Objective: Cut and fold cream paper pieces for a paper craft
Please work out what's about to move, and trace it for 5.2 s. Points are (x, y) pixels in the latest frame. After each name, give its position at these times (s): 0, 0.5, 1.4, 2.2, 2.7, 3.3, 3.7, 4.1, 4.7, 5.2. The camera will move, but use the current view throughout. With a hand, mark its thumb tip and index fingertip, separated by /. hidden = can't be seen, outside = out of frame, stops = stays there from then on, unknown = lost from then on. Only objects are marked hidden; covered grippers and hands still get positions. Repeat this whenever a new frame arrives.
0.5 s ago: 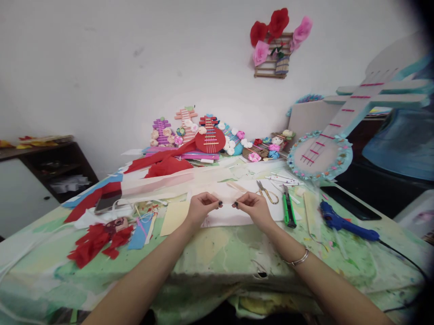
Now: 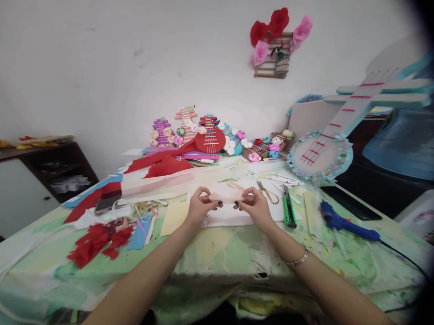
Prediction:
left hand: (221, 202)/(210, 196) (223, 202)/(211, 194) (225, 206)/(216, 196) (228, 206)/(224, 204) (223, 203)/(223, 200) (220, 207)/(223, 202) (222, 203)/(220, 203) (225, 207)/(225, 200) (228, 208)/(227, 209) (230, 208)/(227, 211)
right hand: (236, 202)/(244, 198) (235, 204)/(243, 194) (235, 208)/(237, 197) (232, 208)/(233, 208) (238, 205)/(235, 201) (242, 207)/(239, 204) (240, 206)/(236, 205) (236, 203)/(236, 199) (233, 205)/(234, 200) (231, 207)/(231, 210)

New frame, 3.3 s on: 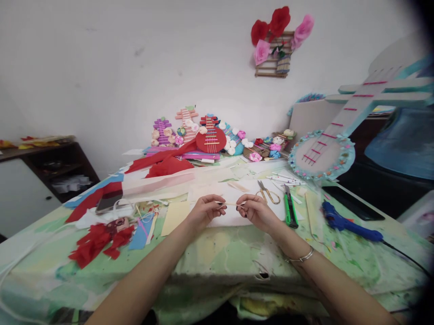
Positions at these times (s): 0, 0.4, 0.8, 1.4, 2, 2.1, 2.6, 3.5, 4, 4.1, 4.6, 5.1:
cream paper piece folded into a strip: (231, 204) (229, 204) (230, 204) (230, 205) (230, 205) (231, 205) (232, 204) (225, 225) (228, 225) stops
left hand: (222, 207)/(224, 202) (223, 203)/(221, 203) (226, 207)/(226, 200) (230, 208)/(228, 209) (232, 208)/(228, 211) (232, 209)/(230, 213) (233, 210)/(230, 216) (229, 208)/(226, 210) (227, 205)/(225, 207) (227, 204)/(226, 206) (227, 204)/(227, 206) (230, 208)/(229, 211)
right hand: (243, 207)/(240, 204) (241, 206)/(238, 205) (238, 203)/(237, 199) (234, 205)/(235, 200) (232, 207)/(233, 210) (232, 209)/(234, 212) (235, 203)/(236, 208) (229, 214)/(230, 219) stops

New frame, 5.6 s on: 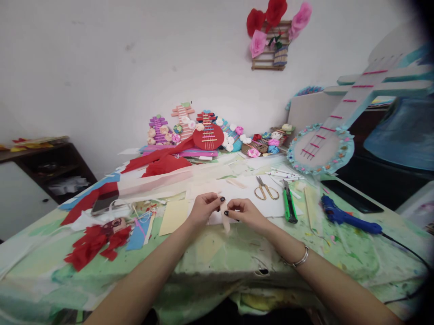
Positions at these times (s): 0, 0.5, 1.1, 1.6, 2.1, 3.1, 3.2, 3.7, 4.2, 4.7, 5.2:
cream paper piece folded into a strip: (225, 215) (230, 200) (233, 198) (234, 199) (235, 199) (236, 198) (237, 199) (236, 204) (236, 204) (235, 203) (241, 199)
left hand: (224, 199)/(221, 205) (232, 208)/(230, 207) (233, 211)/(233, 211) (234, 210)/(233, 210) (234, 212)/(233, 211) (235, 211)/(234, 214) (235, 213)/(235, 215) (236, 214)/(233, 216) (233, 208)/(235, 213) (232, 205)/(233, 214) (232, 208)/(229, 212)
right hand: (226, 213)/(227, 215) (231, 202)/(231, 205) (233, 199)/(234, 202) (234, 199)/(236, 203) (235, 198)/(236, 202) (231, 203)/(230, 206) (231, 202)/(230, 205) (238, 193)/(235, 196) (238, 193)/(232, 200) (238, 193)/(235, 200) (246, 187)/(244, 195)

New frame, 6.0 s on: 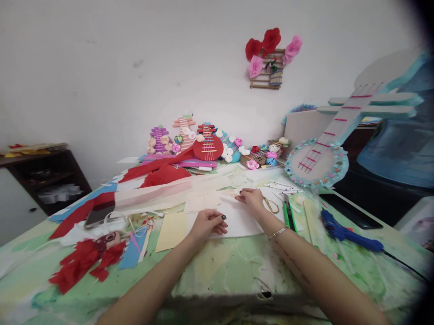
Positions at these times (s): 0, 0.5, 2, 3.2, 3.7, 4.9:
cream paper piece folded into a strip: (237, 206) (237, 206) (220, 210) (217, 212) (222, 207) (220, 218)
folded cream paper strip: (229, 198) (232, 190) (228, 212) (222, 217) (226, 205) (222, 216)
left hand: (228, 216)/(224, 219) (228, 213)/(225, 217) (227, 213)/(222, 216) (224, 212)/(220, 212) (221, 212)/(221, 211) (213, 218)/(218, 217)
right hand: (239, 193)/(239, 194) (240, 196)/(237, 198) (231, 207)/(232, 212) (224, 213)/(227, 209) (225, 213)/(228, 192) (236, 214)/(230, 218)

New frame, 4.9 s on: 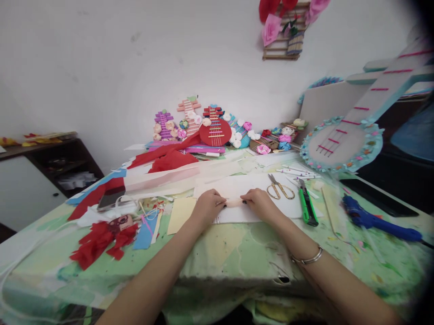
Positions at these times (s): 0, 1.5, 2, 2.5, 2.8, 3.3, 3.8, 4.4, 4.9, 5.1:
cream paper piece folded into a strip: (233, 203) (203, 199) (203, 199) (203, 199) (203, 199) (203, 199) (203, 199) hidden hidden hidden
folded cream paper strip: (234, 201) (246, 189) (250, 179) stops
small cream paper sheet: (205, 188) (205, 188) (205, 188) (205, 188) (228, 183) (249, 172) (236, 203) (239, 201) (234, 205) (233, 204)
left hand: (224, 204)/(229, 203) (252, 233)/(260, 229) unknown
right hand: (247, 200)/(241, 204) (256, 186)/(252, 183) (228, 205)/(223, 196) unknown

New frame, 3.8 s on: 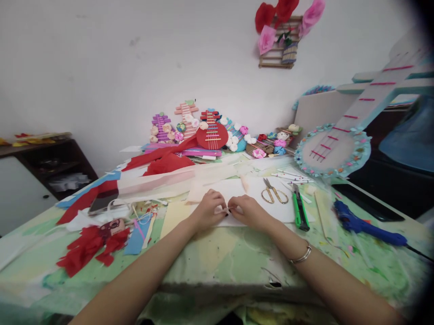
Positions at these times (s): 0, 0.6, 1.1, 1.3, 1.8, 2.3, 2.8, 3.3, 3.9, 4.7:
small cream paper sheet: (227, 209) (228, 207) (223, 211) (221, 211) (217, 210) (212, 216) stops
gold-handled scissors: (272, 191) (272, 191) (271, 188) (270, 190) (242, 196) (234, 209) stops
left hand: (225, 213)/(227, 211) (229, 205)/(224, 207) (224, 202)/(225, 201) (224, 199)/(224, 202) (223, 198)/(223, 206) (222, 199)/(225, 203) (222, 198)/(225, 203) (222, 199)/(226, 203) (222, 199)/(225, 203) (220, 197)/(222, 201)
right hand: (233, 210)/(229, 209) (236, 200)/(233, 195) (271, 191)/(273, 188) (271, 193)/(275, 191) (240, 195)/(239, 202) (230, 206)/(238, 216) stops

